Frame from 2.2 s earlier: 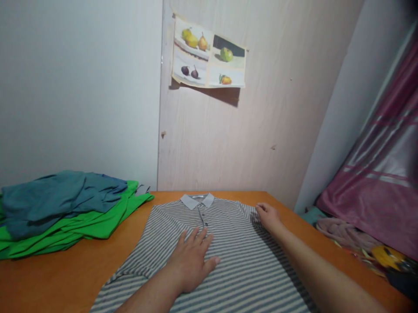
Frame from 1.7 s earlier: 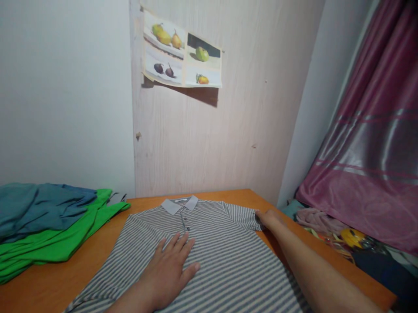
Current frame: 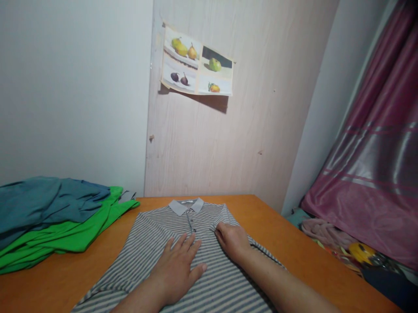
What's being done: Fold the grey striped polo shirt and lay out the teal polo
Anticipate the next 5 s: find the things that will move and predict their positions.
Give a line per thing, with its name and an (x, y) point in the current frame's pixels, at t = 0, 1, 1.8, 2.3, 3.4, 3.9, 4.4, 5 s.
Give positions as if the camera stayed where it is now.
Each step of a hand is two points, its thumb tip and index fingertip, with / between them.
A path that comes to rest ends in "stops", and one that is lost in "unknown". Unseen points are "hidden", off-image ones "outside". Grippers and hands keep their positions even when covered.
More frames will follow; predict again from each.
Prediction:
right hand: (218, 232)/(218, 233) (242, 233)/(240, 236) (214, 219)/(215, 226) (226, 223)/(226, 220) (215, 216)/(221, 211) (206, 228)/(214, 219) (226, 243)/(231, 230) (236, 251)/(240, 236)

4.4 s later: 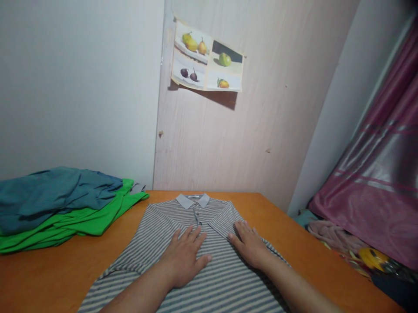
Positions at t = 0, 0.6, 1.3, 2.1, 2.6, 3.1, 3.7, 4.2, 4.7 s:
grey striped polo shirt: (204, 263) (204, 263) (199, 269) (198, 270) (197, 266) stops
left hand: (211, 257)/(207, 236) (211, 257)/(206, 237) (196, 240)/(196, 228) (131, 270)/(128, 273) (123, 284)/(137, 275) (134, 278)/(139, 276) (181, 264)/(171, 269) (213, 269)/(203, 277) (210, 277)/(200, 284)
right hand: (230, 237)/(235, 225) (240, 246)/(244, 232) (236, 252)/(239, 236) unknown

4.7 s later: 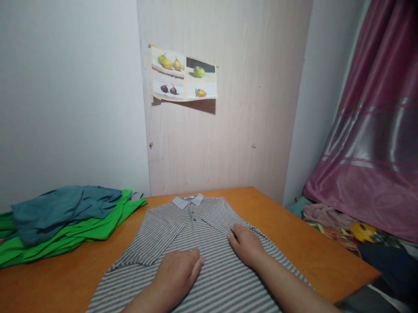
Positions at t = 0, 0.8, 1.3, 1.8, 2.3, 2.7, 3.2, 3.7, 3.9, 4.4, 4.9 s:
left hand: (202, 261)/(195, 268) (207, 266)/(197, 278) (206, 272)/(198, 278) (204, 273)/(199, 280) (207, 272)/(200, 278) (206, 272)/(199, 278) (204, 269)/(196, 278) (203, 266)/(195, 275) (203, 266)/(194, 275) (203, 265)/(194, 275) (192, 270)/(186, 274)

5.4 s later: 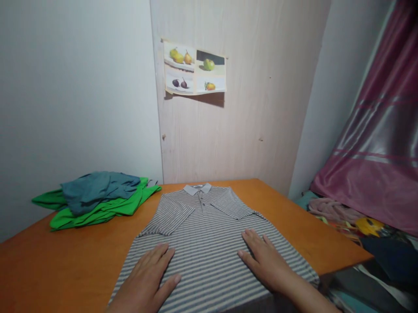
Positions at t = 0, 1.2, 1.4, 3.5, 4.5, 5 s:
grey striped polo shirt: (208, 241) (208, 241) (208, 241) (212, 234) (213, 248) (213, 247)
left hand: (175, 276)/(174, 252) (174, 293)/(174, 263) (175, 292)/(174, 262) outside outside unknown
right hand: (241, 252)/(243, 234) (241, 262)/(242, 242) (254, 257)/(255, 239) (301, 302)/(295, 297) (375, 285)/(355, 258) unknown

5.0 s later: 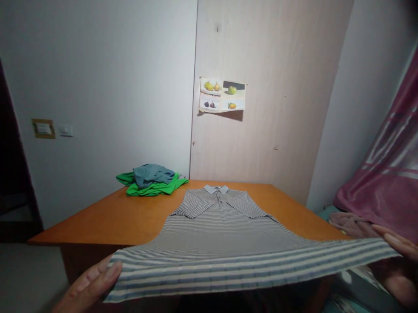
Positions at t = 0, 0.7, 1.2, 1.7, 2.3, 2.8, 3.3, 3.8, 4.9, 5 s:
grey striped polo shirt: (225, 227) (223, 216) (221, 208) (219, 207) (219, 207) (220, 206) (220, 208) stops

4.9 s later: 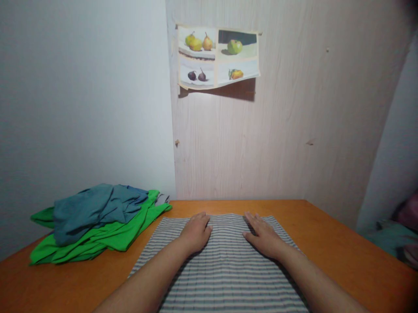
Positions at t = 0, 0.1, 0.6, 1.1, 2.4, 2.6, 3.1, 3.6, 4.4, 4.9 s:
left hand: (212, 229)/(213, 221) (213, 226)/(213, 218) (225, 238)/(221, 226) (226, 238)/(220, 226) (217, 232)/(216, 223) (218, 233)/(216, 224) (220, 233)/(216, 223) (220, 233)/(217, 224) (222, 234)/(218, 223) (219, 235)/(213, 223)

